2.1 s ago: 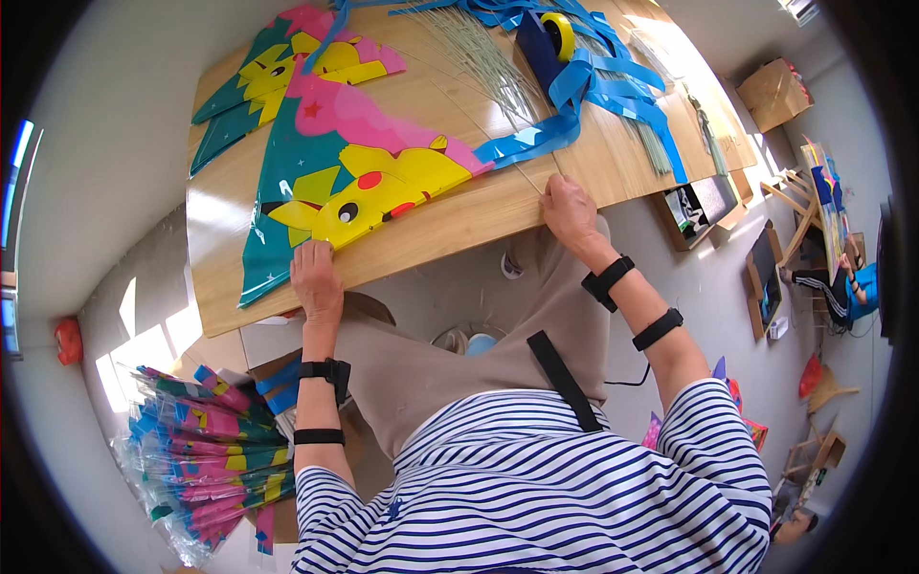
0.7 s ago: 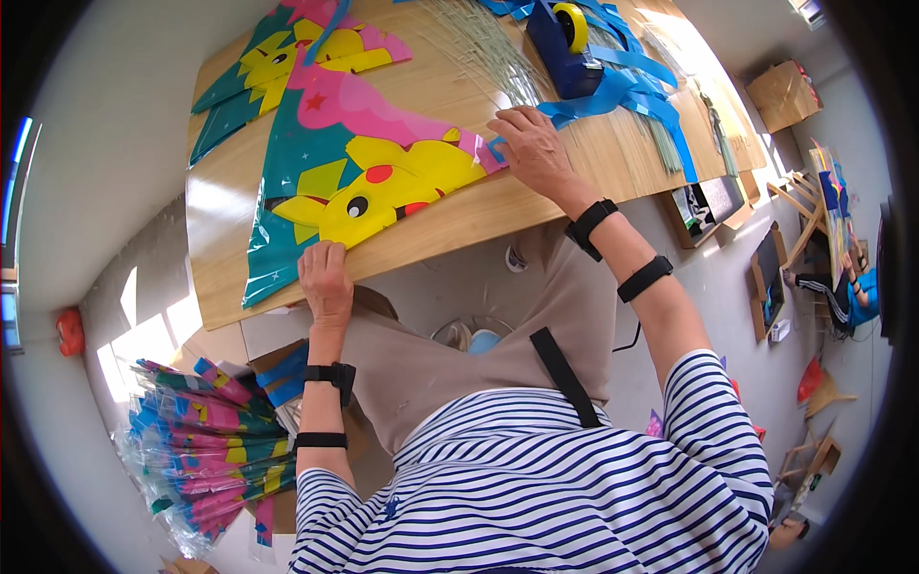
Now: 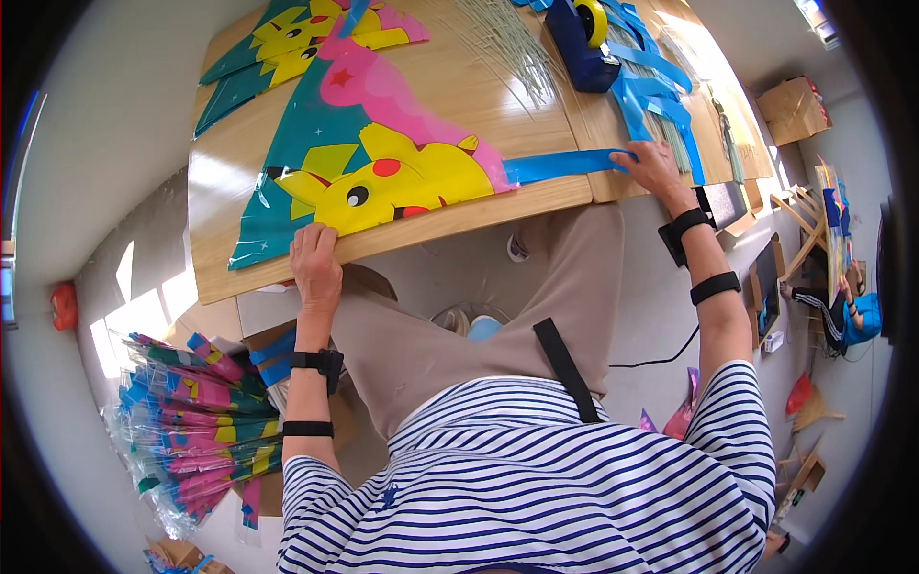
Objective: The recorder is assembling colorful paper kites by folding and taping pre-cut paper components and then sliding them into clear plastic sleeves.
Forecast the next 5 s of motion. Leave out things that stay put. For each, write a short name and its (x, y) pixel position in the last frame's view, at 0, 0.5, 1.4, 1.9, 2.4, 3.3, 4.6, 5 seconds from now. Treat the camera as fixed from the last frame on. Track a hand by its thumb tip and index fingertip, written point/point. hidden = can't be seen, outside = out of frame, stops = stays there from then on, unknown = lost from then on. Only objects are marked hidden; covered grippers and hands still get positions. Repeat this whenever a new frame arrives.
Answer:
blue ribbon kite tail: (620, 155) (648, 146) (655, 160) stops
left hand: (327, 246)/(331, 236) (326, 248)/(331, 238) (328, 244)/(330, 241) (332, 241)/(334, 237) (337, 242)/(338, 235) (342, 274)/(312, 242) (297, 291)/(265, 259) (269, 287)/(238, 266)
right hand: (611, 158)/(629, 163) (603, 141)/(606, 135) (529, 118)/(544, 115) (534, 100)/(543, 96) (391, 271)/(373, 217) (387, 274)/(368, 218) (385, 280)/(355, 228) (382, 280)/(354, 230)

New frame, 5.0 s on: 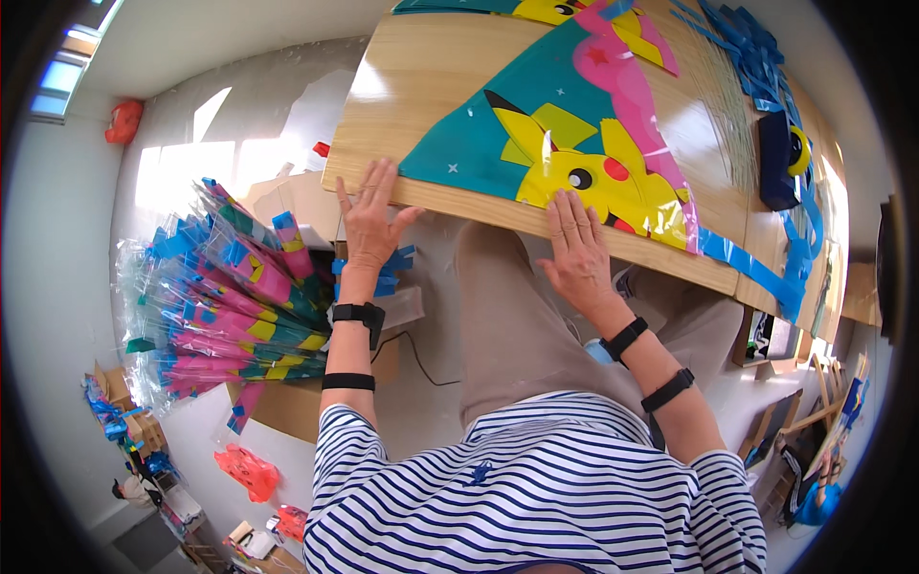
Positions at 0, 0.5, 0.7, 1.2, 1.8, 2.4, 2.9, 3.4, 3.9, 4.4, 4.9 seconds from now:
folded Pikachu kite: (582, 141) (580, 137) (579, 135) (576, 133) (593, 135) (590, 136) (593, 143) (617, 156) (631, 166) (623, 161) (623, 161)
blue ribbon kite tail: (773, 284) (773, 284) (773, 284) (773, 284) (773, 284) (778, 283) (761, 272) (757, 266) (764, 250) (741, 243) (736, 238)
left hand: (419, 207)/(394, 167) (524, 237)/(534, 200) (519, 236)/(532, 199) (514, 233)/(525, 196) (613, 227)/(626, 217) (613, 218)/(618, 215) (635, 245)/(652, 223) (676, 285)/(698, 249) (693, 284)/(710, 249) (698, 209)/(684, 203) (708, 216)/(695, 213)
right hand: (542, 262)/(551, 203) (535, 259)/(546, 202) (550, 260)/(564, 206) (622, 281)/(649, 231) (648, 271)/(681, 237) (715, 233)/(698, 232) (749, 239)/(743, 226) (769, 258)/(765, 244) (786, 251)/(779, 235) (672, 224)/(669, 228) (660, 226)/(661, 227)

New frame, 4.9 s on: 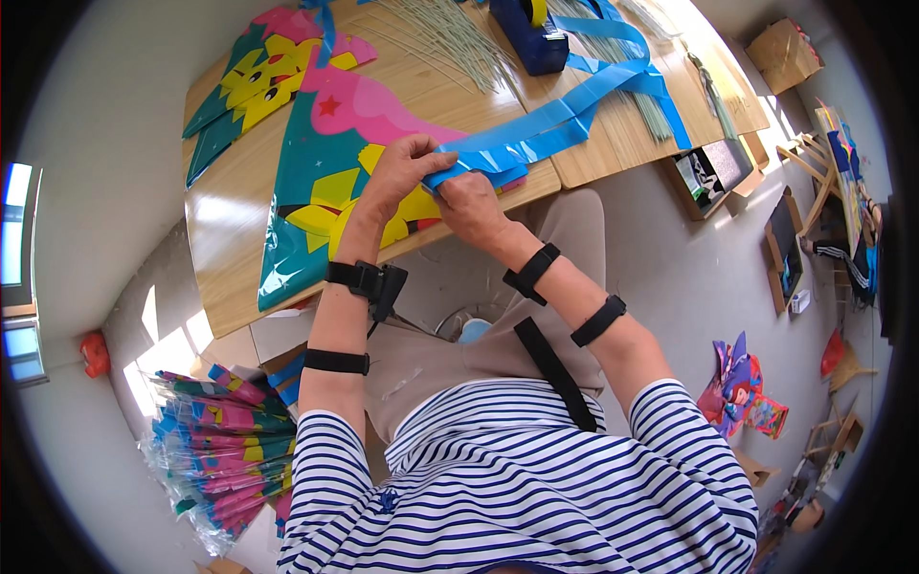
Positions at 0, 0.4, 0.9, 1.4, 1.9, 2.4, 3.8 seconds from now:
blue ribbon kite tail: (538, 133) (499, 119) (394, 182) (363, 209) (419, 194) (424, 196) (294, 243)
left hand: (454, 153)/(447, 159) (430, 152)/(434, 140) (183, 198)/(217, 161) (205, 259)/(198, 256) (399, 194)/(396, 169) (419, 190)/(418, 193) (196, 305)/(191, 298)
right hand: (437, 194)/(439, 193) (446, 184)/(433, 173) (459, 186)/(440, 170) (469, 182)/(448, 168) (455, 181)/(442, 170) (446, 187)/(438, 168) (471, 179)/(448, 158)

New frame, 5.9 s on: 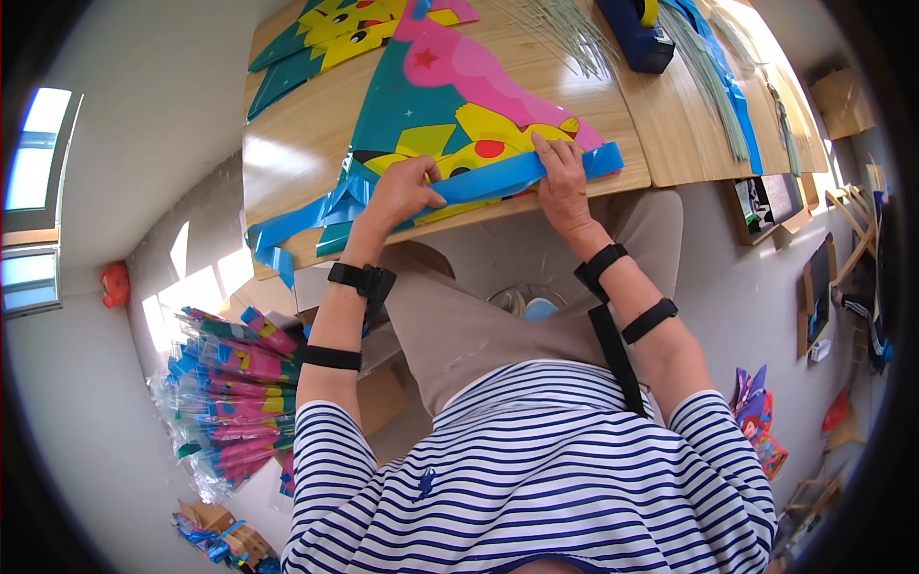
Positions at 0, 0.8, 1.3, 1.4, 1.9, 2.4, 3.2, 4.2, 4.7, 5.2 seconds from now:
blue ribbon kite tail: (452, 188) (470, 186) (468, 187) (466, 187) (463, 187) (463, 188) (449, 181) (450, 197) (446, 194) (434, 191)
left hand: (441, 204)/(432, 185) (438, 205)/(424, 186) (439, 205)/(426, 184) (440, 205)/(427, 185) (442, 203)/(429, 183) (436, 202)/(426, 188) (403, 196)/(394, 186) (403, 208)/(389, 209) (390, 214)/(382, 212) (379, 206)/(368, 213)
right hand: (551, 170)/(534, 134) (615, 138)/(609, 125) (604, 151)/(605, 144) stops

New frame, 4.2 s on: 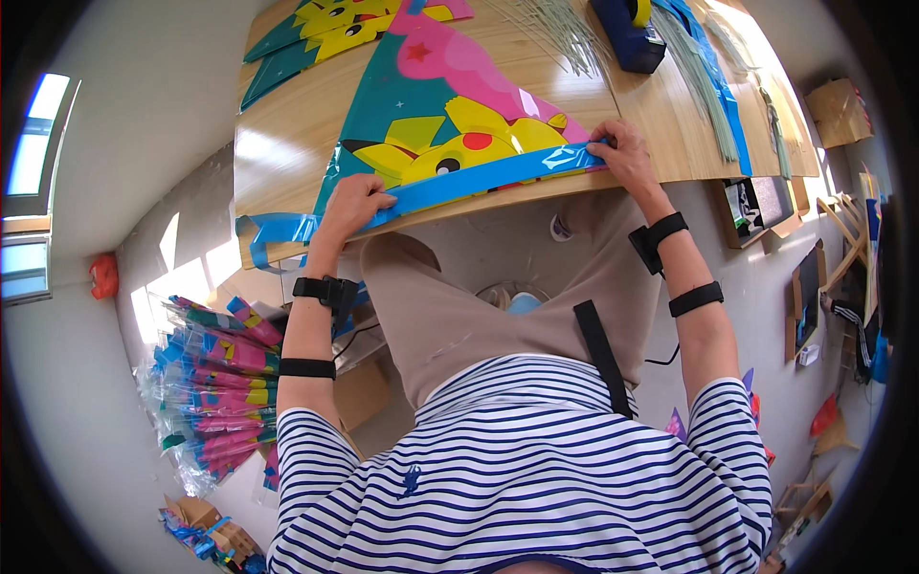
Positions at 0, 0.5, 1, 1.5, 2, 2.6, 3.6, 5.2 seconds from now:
blue ribbon kite tail: (438, 189) (433, 186) (422, 182) (427, 191) (431, 190) (448, 185) (449, 185) (352, 212)
left hand: (391, 199)/(377, 200) (378, 205)/(370, 202) (367, 196)/(356, 202) (374, 206)/(358, 211) (380, 207)/(365, 205) (379, 215)/(383, 201) (379, 217)/(383, 206) (440, 224)/(412, 203)
right hand: (591, 148)/(596, 139) (591, 148)/(596, 140) (592, 149)/(597, 140) (592, 148)/(597, 139) (592, 148)/(596, 140) (590, 146)/(600, 131) (603, 142)/(600, 137) (375, 230)/(348, 186)

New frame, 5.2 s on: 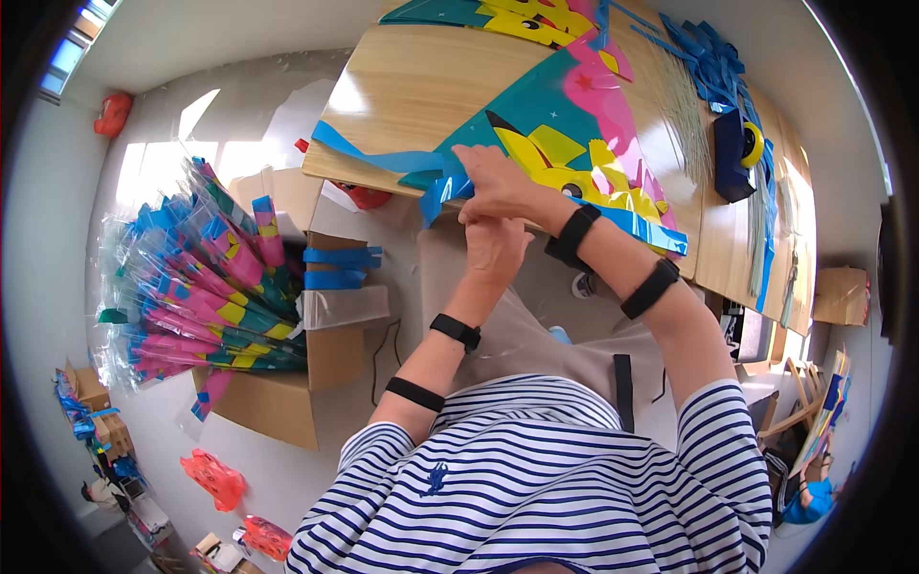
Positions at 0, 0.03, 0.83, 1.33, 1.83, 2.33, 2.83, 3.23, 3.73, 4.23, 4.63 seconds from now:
blue ribbon kite tail: (452, 179) (450, 178) (489, 151) (585, 187) (580, 204) (558, 197) (555, 211) (560, 217) (579, 211) stops
left hand: (522, 234)/(510, 202) (522, 235)/(513, 206) (512, 230)/(501, 188) (510, 236)/(499, 190) (513, 238)/(501, 202) (511, 237)/(499, 203) (513, 230)/(503, 207) (514, 235)/(504, 207) (507, 234)/(501, 199) (487, 245)/(498, 216) (464, 172)/(476, 156)
right hand: (472, 208)/(465, 154) (465, 209)/(458, 158) (516, 123)/(509, 112) (712, 160)/(704, 144) (740, 237)/(740, 239) (541, 147)/(543, 133) (523, 185)/(533, 181) (536, 210)/(543, 201) (544, 200)/(556, 193) stops

